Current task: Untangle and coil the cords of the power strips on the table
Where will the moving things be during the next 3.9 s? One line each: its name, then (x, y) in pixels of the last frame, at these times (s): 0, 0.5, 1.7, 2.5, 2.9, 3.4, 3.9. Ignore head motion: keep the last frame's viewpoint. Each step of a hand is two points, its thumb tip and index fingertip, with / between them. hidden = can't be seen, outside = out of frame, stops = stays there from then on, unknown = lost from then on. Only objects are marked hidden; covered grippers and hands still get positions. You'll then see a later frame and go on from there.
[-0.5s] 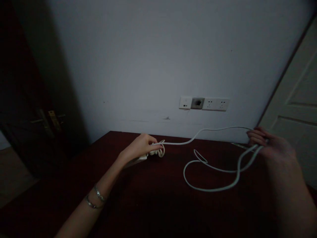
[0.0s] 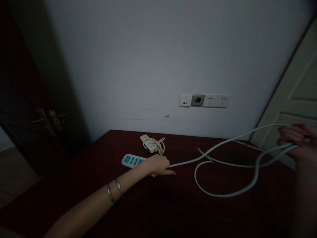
white power strip with blue sockets and long cord: (138, 163) (149, 163) (153, 168) (149, 168) (150, 169) (148, 168) (146, 169)
left hand: (175, 175)/(164, 169) (184, 173)/(176, 170) (187, 140)/(183, 152) (181, 157)/(178, 145) (186, 130)/(181, 139) (182, 136)/(168, 139) (191, 153)/(185, 160)

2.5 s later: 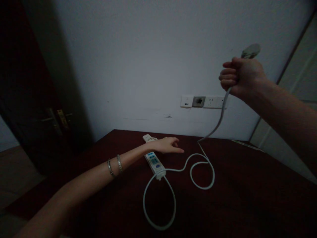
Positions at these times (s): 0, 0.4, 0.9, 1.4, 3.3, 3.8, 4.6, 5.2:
white power strip with blue sockets and long cord: (155, 163) (155, 164) (154, 163) (153, 163) (153, 164) (154, 165) (157, 165) (161, 161)
left hand: (184, 153)/(181, 143) (189, 128)/(184, 137) (185, 133)/(172, 137) (194, 148)/(189, 154) (151, 134)/(141, 139) (153, 156)/(151, 159) (155, 168)/(156, 164) (163, 163)/(163, 159)
right hand: (230, 65)/(231, 66) (245, 49)/(243, 48) unknown

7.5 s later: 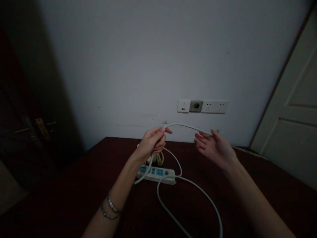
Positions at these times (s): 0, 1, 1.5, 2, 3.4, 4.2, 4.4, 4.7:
left hand: (166, 130)/(171, 134) (167, 134)/(171, 132) (170, 171)/(175, 169) (181, 153)/(186, 153) (169, 137)/(175, 144) (179, 167)/(184, 167) (176, 167)/(179, 166) (179, 166)/(185, 165)
right hand: (209, 132)/(202, 133) (192, 138)/(190, 146) (217, 131)/(216, 128) (181, 150)/(177, 154) (187, 141)/(188, 149) (208, 132)/(213, 136) (219, 131)/(223, 130) (196, 137)/(195, 135)

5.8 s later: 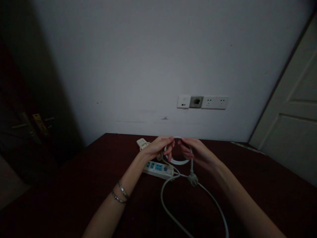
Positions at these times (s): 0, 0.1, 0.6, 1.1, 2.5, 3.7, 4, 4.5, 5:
left hand: (175, 139)/(174, 148) (176, 137)/(173, 147) (172, 131)/(173, 148) (173, 132)/(171, 144) (181, 164)/(188, 161) (178, 151)/(179, 148) (177, 150)/(179, 147) (177, 142)/(179, 143) (178, 140)/(171, 152)
right hand: (181, 139)/(179, 145) (180, 138)/(179, 146) (183, 135)/(184, 144) (184, 135)/(185, 144) (188, 137)/(187, 136) (181, 141)/(178, 147) (185, 137)/(181, 141) (184, 135)/(189, 147) (181, 135)/(191, 149)

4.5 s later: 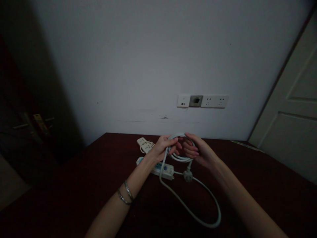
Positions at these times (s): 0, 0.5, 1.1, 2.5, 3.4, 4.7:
left hand: (178, 141)/(180, 142) (179, 139)/(172, 150) (168, 128)/(166, 143) (193, 161)/(193, 159) (185, 165)/(193, 163) (180, 142)/(180, 136)
right hand: (185, 134)/(190, 146) (182, 134)/(192, 147) (183, 137)/(182, 147) (212, 126)/(218, 129) (187, 138)/(186, 141) (183, 144)/(181, 139)

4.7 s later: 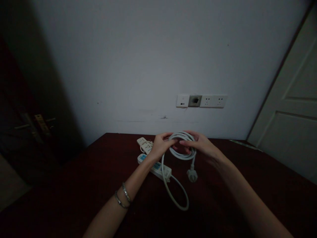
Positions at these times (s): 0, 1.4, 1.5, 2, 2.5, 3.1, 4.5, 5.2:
white power strip with blue sockets and long cord: (157, 168) (154, 165) (153, 165) (153, 166) (155, 166) (154, 165) (150, 164) (150, 154)
left hand: (179, 141)/(178, 135) (179, 137)/(179, 141) (176, 135)/(178, 142) (176, 138)/(169, 147) (177, 138)/(175, 144) (200, 174)/(201, 175) (184, 157)/(179, 149) (157, 162)/(159, 155)
right hand: (180, 143)/(179, 138) (189, 131)/(188, 139) (187, 132)/(188, 141) (184, 133)/(187, 144) (184, 137)/(185, 142) (208, 128)/(213, 127) (182, 149)/(185, 159) (190, 134)/(193, 142)

